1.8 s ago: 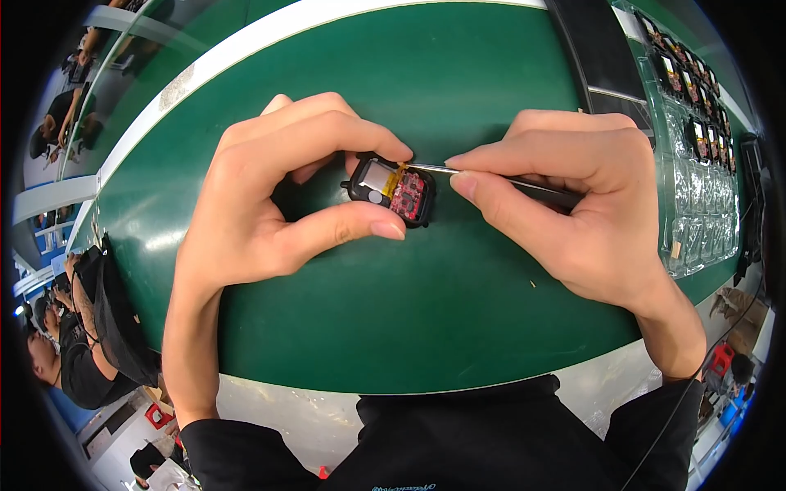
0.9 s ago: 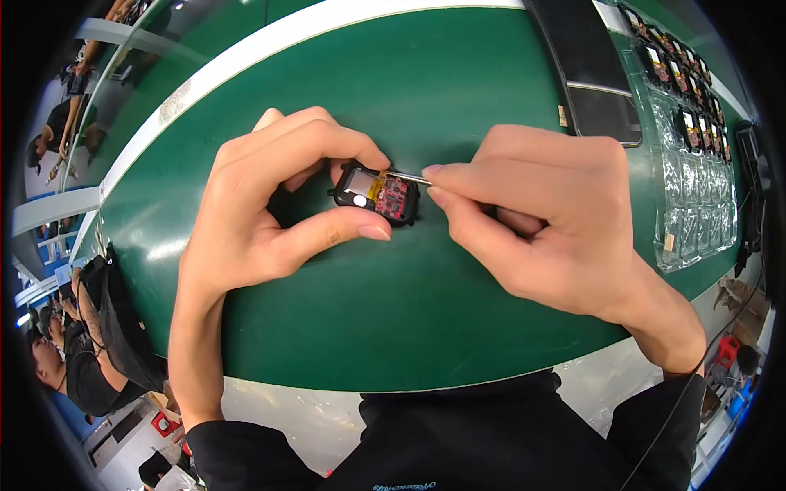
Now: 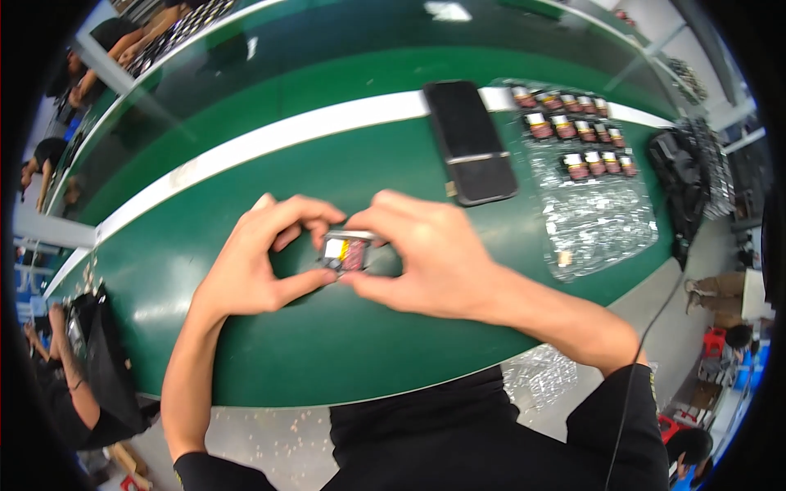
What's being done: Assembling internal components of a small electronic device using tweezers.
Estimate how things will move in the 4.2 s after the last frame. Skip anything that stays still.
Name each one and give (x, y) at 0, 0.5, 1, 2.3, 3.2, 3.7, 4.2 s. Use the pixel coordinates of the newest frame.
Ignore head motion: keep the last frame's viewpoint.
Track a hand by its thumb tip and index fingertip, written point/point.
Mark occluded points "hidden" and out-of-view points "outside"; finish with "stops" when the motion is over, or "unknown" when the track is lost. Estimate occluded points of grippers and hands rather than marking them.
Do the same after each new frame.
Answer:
metal tweezers: (359, 236) (408, 190) (576, 155) (359, 237) (383, 220) (364, 237) (366, 239)
open black smartwatch case with red circuit board: (345, 253) (389, 206) (559, 159) (555, 167) stops
left hand: (324, 282)/(337, 221) (328, 279)/(332, 230) (335, 278)/(335, 239) unknown
right hand: (361, 271)/(360, 229) (389, 231)/(406, 189) (550, 167)/(573, 155) (354, 247)/(357, 229) (367, 246)/(370, 216) (352, 248)/(352, 231) (355, 248)/(353, 229)

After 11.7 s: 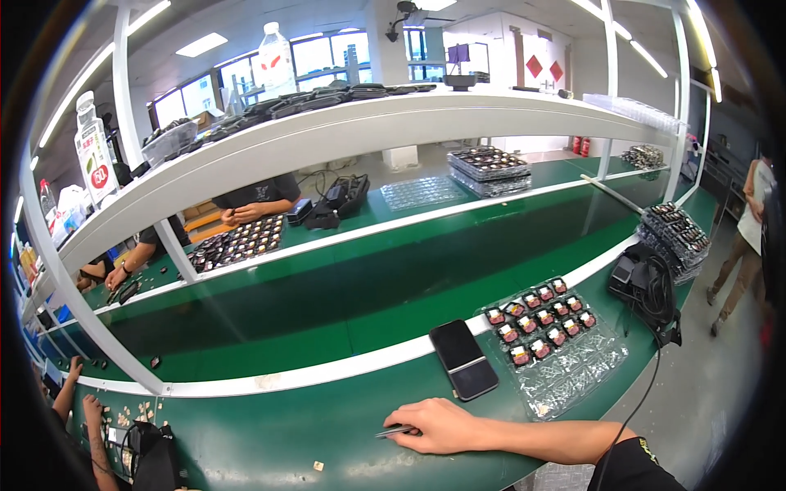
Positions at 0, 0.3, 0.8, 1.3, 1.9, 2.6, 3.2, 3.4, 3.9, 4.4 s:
metal tweezers: (398, 431) (394, 429) (396, 432) (399, 430) (400, 431) (407, 420) (402, 424) (409, 410) (404, 404) (405, 421)
open black smartwatch case with red circuit board: (156, 362) (156, 362) (156, 362) (156, 362) (156, 362) (156, 362) (181, 357) (247, 355) (360, 432) (364, 435)
right hand: (395, 437)/(391, 427) (391, 435)/(388, 425) (392, 436)/(386, 423) (398, 437)/(393, 427) (397, 437)/(392, 425) (399, 427)/(397, 419) (391, 432)/(391, 425) (395, 417)/(399, 411) (395, 406)/(395, 402) (394, 425)/(391, 419)

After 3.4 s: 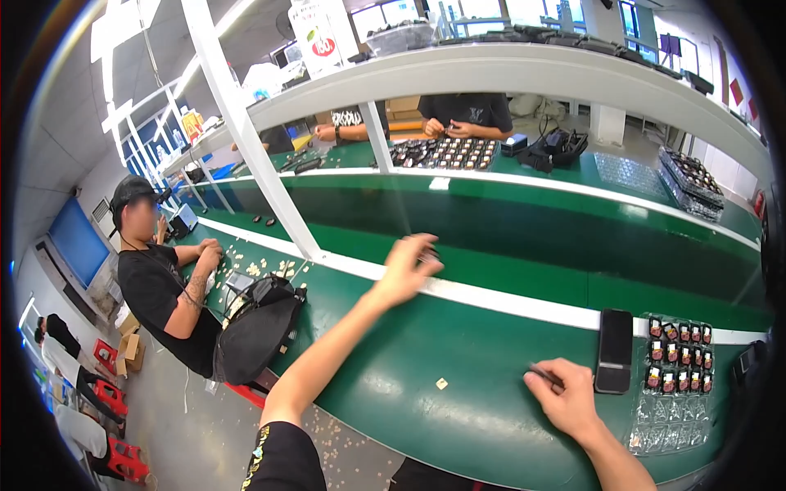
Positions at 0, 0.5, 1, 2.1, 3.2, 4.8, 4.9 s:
metal tweezers: (547, 376) (548, 368) (540, 384) (530, 394) stops
open black smartwatch case with red circuit board: (425, 257) (496, 375) (495, 379) (494, 388) (488, 388) stops
left hand: (434, 268)/(431, 241) (483, 397)/(507, 343) (476, 399)/(492, 363) (480, 408)/(496, 371) (472, 411)/(487, 373) stops
right hand: (532, 376)/(537, 372) (541, 366)/(542, 362) (529, 383)/(530, 376) (525, 395)/(523, 387) stops

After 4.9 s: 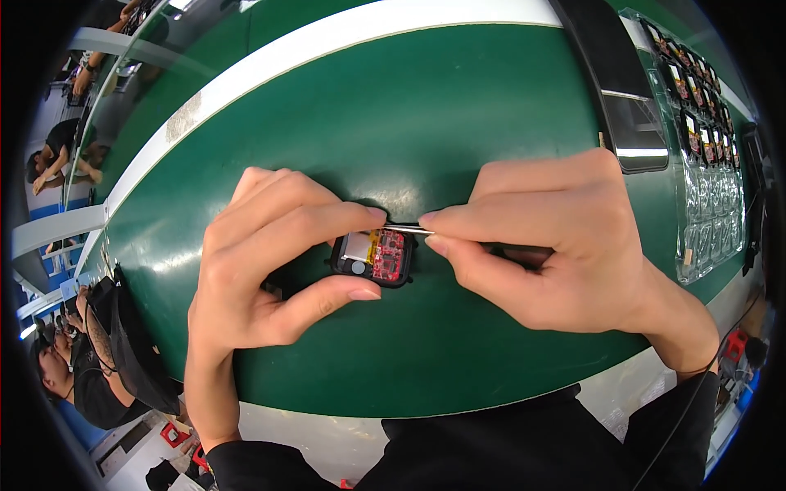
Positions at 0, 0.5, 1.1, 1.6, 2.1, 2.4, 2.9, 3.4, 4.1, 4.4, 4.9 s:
metal tweezers: (467, 239) (472, 243) (464, 243) (458, 242) (481, 210) (473, 198) (417, 229) (410, 193) (741, 192) (729, 207) (674, 258)
open black smartwatch case with red circuit board: (373, 254) (373, 257) (373, 258) (371, 256) (374, 250) (369, 248) (410, 239) (417, 198) (728, 183) (741, 200) (741, 200)
left hand: (375, 301)/(356, 218) (374, 307)/(356, 217) (372, 308)/(358, 220) (375, 305)/(358, 218) (371, 291)/(364, 217) (371, 284)/(370, 218) (381, 272)/(397, 177) (344, 242)/(348, 164) (350, 234)/(356, 183) (334, 214)/(333, 162) (451, 150)/(389, 160)
right hand: (455, 234)/(436, 228) (456, 238)/(438, 230) (454, 240)/(438, 234) (454, 244)/(435, 239) (460, 217)/(444, 197) (451, 200)/(447, 189) (419, 279)/(431, 223) (421, 234)/(420, 121) (730, 187)/(750, 178) (665, 248)/(713, 140) (391, 309)/(455, 187)

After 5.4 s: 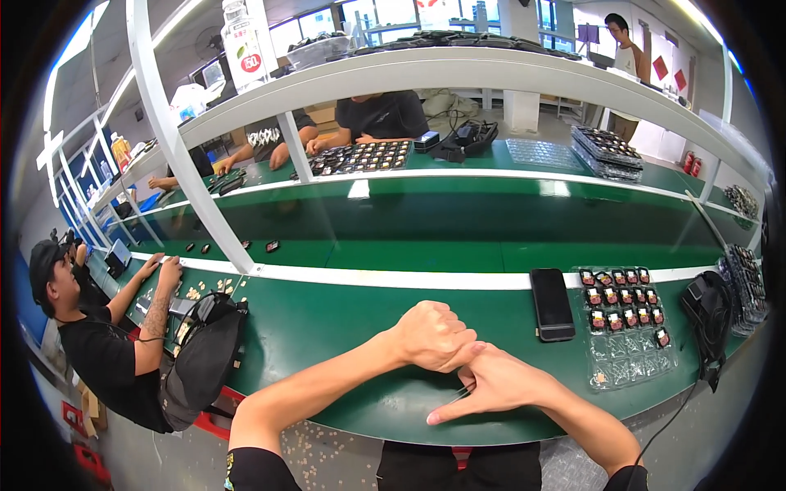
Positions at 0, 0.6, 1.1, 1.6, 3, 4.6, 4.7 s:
metal tweezers: (464, 392) (469, 354) (478, 343) (480, 341) (484, 359) stops
open black smartwatch case with red circuit board: (271, 247) (271, 247) (299, 245) (327, 244) (444, 360) (438, 370) (438, 370)
left hand: (475, 342)/(448, 346) (470, 323)/(451, 325) (307, 245)/(290, 231) (340, 254)/(328, 232) (435, 384)/(442, 348) (428, 388)/(436, 348) (428, 388)/(436, 348)
right hand: (432, 418)/(488, 379) (453, 371)/(443, 358) (464, 358)/(459, 350) (470, 350)/(463, 347) (479, 362)/(475, 357) (477, 363)/(470, 352) (477, 364)/(469, 353)

